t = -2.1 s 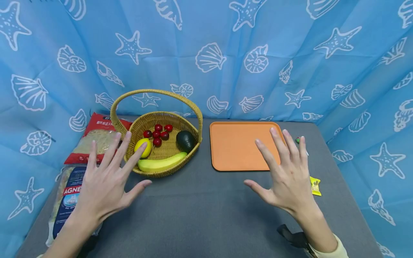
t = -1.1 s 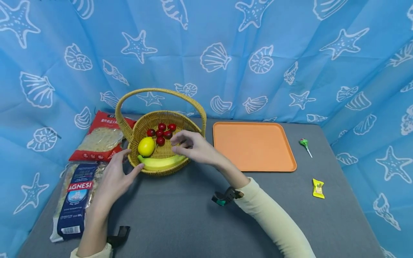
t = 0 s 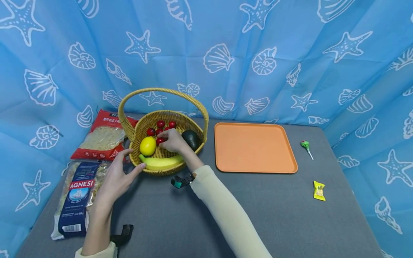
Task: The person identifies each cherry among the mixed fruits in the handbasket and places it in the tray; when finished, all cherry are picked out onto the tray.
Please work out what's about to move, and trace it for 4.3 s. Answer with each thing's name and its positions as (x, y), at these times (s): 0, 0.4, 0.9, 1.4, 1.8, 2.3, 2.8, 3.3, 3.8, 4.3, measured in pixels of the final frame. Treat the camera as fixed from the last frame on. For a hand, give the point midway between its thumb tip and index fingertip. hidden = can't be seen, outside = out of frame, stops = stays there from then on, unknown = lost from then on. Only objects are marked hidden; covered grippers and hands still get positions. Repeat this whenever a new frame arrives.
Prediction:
red cherry: (160, 141) (160, 140) (176, 143) (224, 139) (229, 129) (223, 129) stops
right hand: (162, 141) (162, 139) (176, 144) (224, 140) (232, 129) (226, 128) (226, 128) (228, 128) (210, 145) (176, 140)

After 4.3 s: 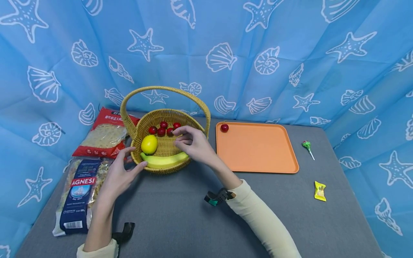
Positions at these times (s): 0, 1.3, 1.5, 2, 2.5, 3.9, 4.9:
red cherry: (170, 132) (167, 132) (163, 133) (169, 135) (208, 136) (239, 128) (238, 129)
right hand: (178, 139) (167, 132) (165, 132) (170, 133) (209, 136) (242, 127) (204, 137)

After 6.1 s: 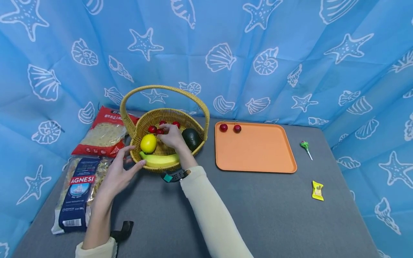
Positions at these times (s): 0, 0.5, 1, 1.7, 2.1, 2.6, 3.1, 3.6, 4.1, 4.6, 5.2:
red cherry: (160, 132) (160, 134) (163, 130) (221, 130) (250, 126) (250, 130) stops
right hand: (162, 131) (162, 133) (164, 131) (221, 131) (251, 125) (253, 128) (253, 128) (250, 125) (222, 137) (183, 130) (172, 121)

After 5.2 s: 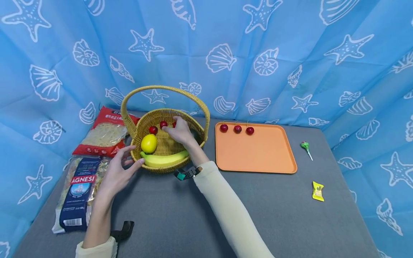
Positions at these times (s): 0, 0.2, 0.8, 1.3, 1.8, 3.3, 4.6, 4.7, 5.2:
red cherry: (174, 125) (172, 125) (164, 128) (179, 134) (225, 143) (224, 146) stops
right hand: (172, 122) (170, 123) (165, 128) (180, 134) (224, 143) (225, 142) (162, 121) (163, 121) (164, 126)

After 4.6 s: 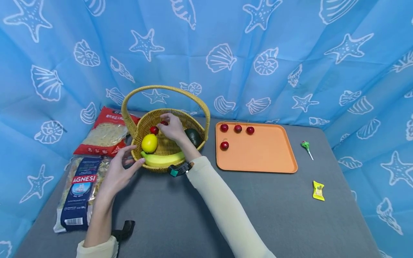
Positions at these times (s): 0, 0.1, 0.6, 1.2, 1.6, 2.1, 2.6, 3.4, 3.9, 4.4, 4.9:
red cherry: (165, 123) (165, 123) (163, 127) (160, 130) (157, 133) (163, 133) (212, 150) (239, 145) stops
right hand: (163, 121) (164, 121) (165, 126) (161, 130) (160, 133) (164, 134) (214, 152) (241, 144) (239, 141) (200, 147) (167, 133)

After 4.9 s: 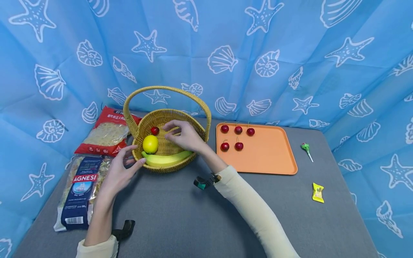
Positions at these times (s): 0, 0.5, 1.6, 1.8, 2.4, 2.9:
red cherry: (155, 130) (155, 130) (164, 128) (186, 141) (251, 143) (252, 145)
right hand: (168, 133) (159, 128) (167, 129) (188, 142) (254, 142) (255, 145)

